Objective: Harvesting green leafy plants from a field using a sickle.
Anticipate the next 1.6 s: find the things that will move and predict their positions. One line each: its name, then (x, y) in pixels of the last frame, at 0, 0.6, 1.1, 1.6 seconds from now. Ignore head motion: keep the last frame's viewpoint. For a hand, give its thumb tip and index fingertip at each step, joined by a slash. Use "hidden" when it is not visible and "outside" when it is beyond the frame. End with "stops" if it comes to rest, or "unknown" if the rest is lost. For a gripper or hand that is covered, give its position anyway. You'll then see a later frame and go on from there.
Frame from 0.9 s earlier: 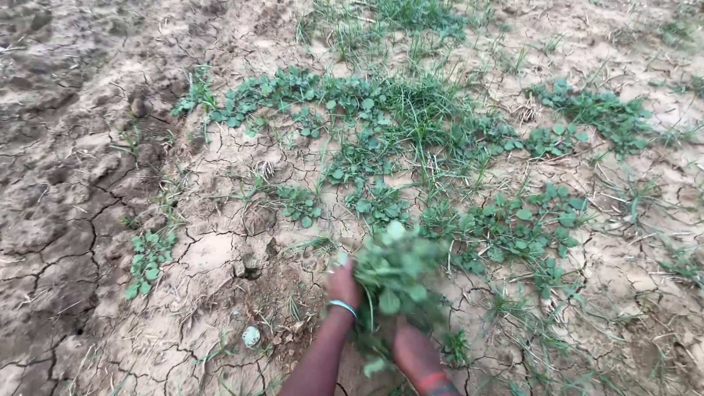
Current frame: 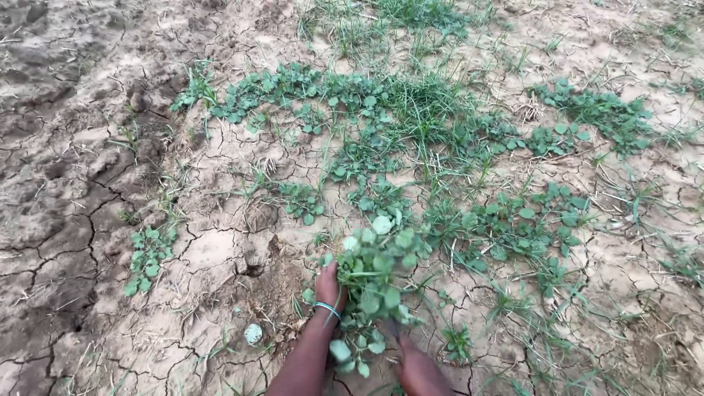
bunch of green leafy plants: (374, 280) (353, 247) (329, 274) (262, 251)
metal sickle: (393, 327) (361, 298) (385, 301) (511, 317)
left hand: (338, 283)/(337, 262) (314, 255)/(310, 237) (304, 282)/(303, 268) (291, 247)/(295, 240)
right hand: (401, 367)/(404, 334) (382, 328)/(375, 311) (406, 331)/(402, 321) (546, 369)/(531, 346)

